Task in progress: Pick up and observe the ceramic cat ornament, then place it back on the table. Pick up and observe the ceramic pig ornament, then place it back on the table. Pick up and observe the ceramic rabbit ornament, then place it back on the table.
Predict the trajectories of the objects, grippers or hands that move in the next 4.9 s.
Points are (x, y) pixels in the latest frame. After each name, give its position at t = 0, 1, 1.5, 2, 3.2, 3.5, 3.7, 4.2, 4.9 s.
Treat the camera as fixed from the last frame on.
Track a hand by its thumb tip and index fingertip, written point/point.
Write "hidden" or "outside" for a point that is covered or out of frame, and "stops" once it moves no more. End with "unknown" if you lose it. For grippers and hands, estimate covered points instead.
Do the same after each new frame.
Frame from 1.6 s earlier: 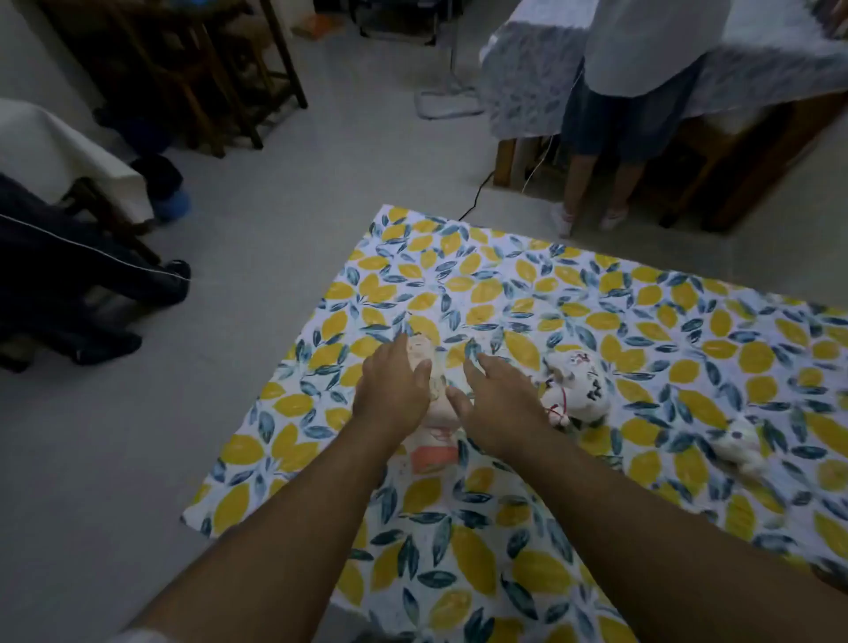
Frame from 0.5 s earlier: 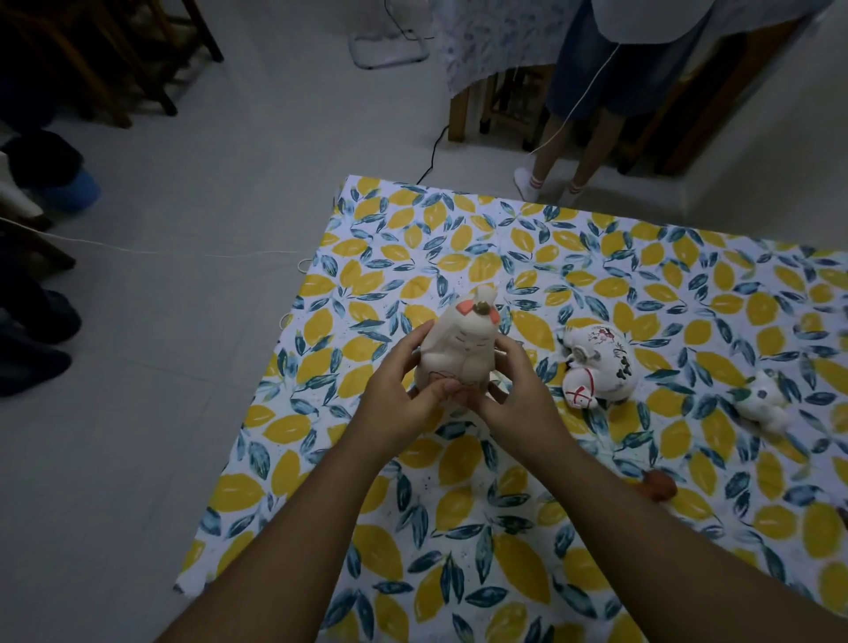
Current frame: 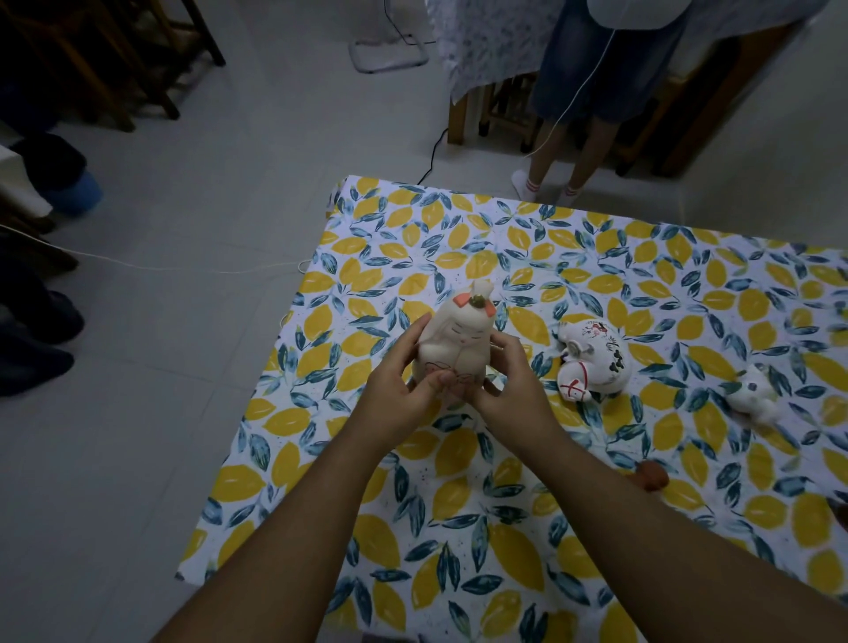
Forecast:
round white ceramic animal with painted markings: (592, 359) (592, 359) (600, 353) (645, 341) (585, 376) (570, 385) stops
small white ceramic animal: (754, 395) (754, 395) (743, 391) (694, 377) (653, 405) stops
small brown figurine: (648, 476) (648, 476) (648, 476) (648, 476) (648, 476) (675, 478) (694, 480) (746, 485) (755, 421)
small brown figurine: hidden outside outside outside outside outside outside outside (806, 427)
left hand: (447, 368)/(429, 314) (626, 444)/(574, 394) (616, 360)/(563, 332) (658, 362)/(651, 305) (657, 412)/(611, 347) (692, 481)/(663, 439) (672, 492)/(655, 463) (757, 499)/(739, 462) (750, 434)/(758, 408)
right hand: (453, 379)/(477, 335) (655, 448)/(657, 403) (760, 396)/(763, 369) (697, 386)/(696, 353) (659, 426)/(669, 382) (732, 488)/(736, 449) (801, 510)/(807, 481) (846, 501)/outside (801, 438)/(798, 410)

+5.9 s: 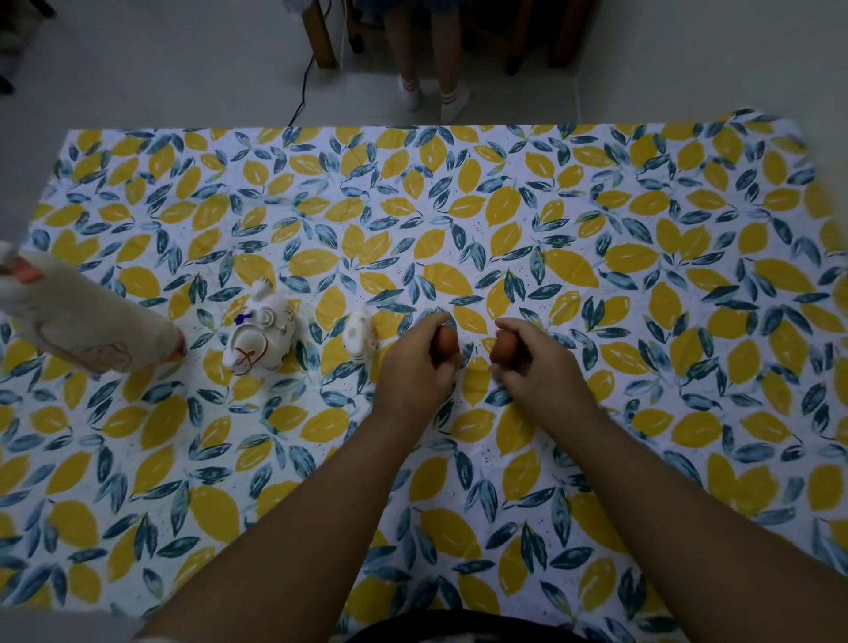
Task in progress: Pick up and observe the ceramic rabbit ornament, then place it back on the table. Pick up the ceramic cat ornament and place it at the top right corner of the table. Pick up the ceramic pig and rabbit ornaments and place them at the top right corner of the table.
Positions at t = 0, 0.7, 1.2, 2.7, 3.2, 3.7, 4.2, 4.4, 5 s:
tall white ceramic figurine with orange trim: (82, 318) (82, 318) (80, 310) (777, 152) outside outside (844, 155) stops
left hand: (461, 357)/(447, 315) (202, 397)/(166, 347) (41, 347)/outside (777, 102)/(797, 95) outside outside (730, 137)/(707, 127) (547, 196)/(534, 169) (272, 338)/(246, 290)
right hand: (491, 368)/(496, 320) (238, 395)/(255, 333) (72, 353)/(105, 289) (772, 168)/(842, 133) (845, 150)/outside (833, 158)/outside (728, 199)/(762, 182) (569, 226)/(593, 193) (340, 361)/(344, 304)

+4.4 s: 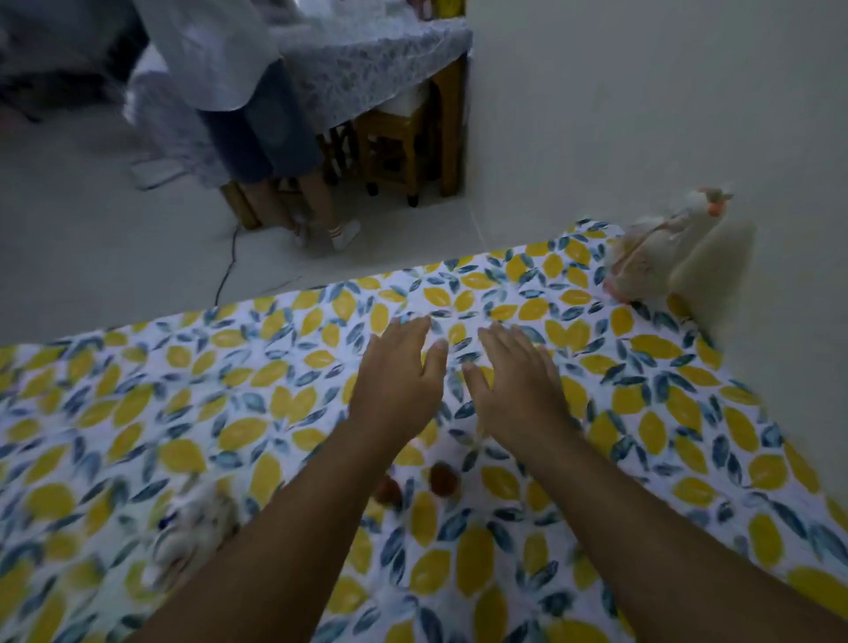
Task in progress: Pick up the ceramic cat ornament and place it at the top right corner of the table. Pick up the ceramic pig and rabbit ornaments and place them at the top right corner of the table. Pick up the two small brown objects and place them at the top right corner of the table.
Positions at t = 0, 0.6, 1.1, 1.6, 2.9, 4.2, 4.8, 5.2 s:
round white ceramic animal with painted markings: hidden (187, 524) (203, 483) (480, 359) (668, 334) (659, 338) stops
small white ceramic animal: hidden hidden (251, 510) (558, 398) (685, 404) stops
small brown figurine: (387, 492) (387, 492) (387, 492) (387, 492) hidden (388, 499) (616, 470) (736, 473)
small brown figurine: (444, 480) (444, 480) (444, 480) (444, 480) hidden (437, 485) (692, 495) (788, 529)
left hand: (429, 345)/(417, 320) (194, 540)/(164, 490) (211, 512)/(186, 469) (495, 383)/(482, 333) (664, 355)/(663, 319) (402, 516)/(389, 483) (644, 493)/(650, 447) (737, 496)/(753, 458)
right hand: (457, 362)/(472, 327) (276, 540)/(273, 474) (268, 518)/(274, 470) (537, 406)/(557, 367) (657, 405)/(678, 388) (431, 491)/(414, 462) (681, 500)/(698, 473) (763, 526)/(790, 508)

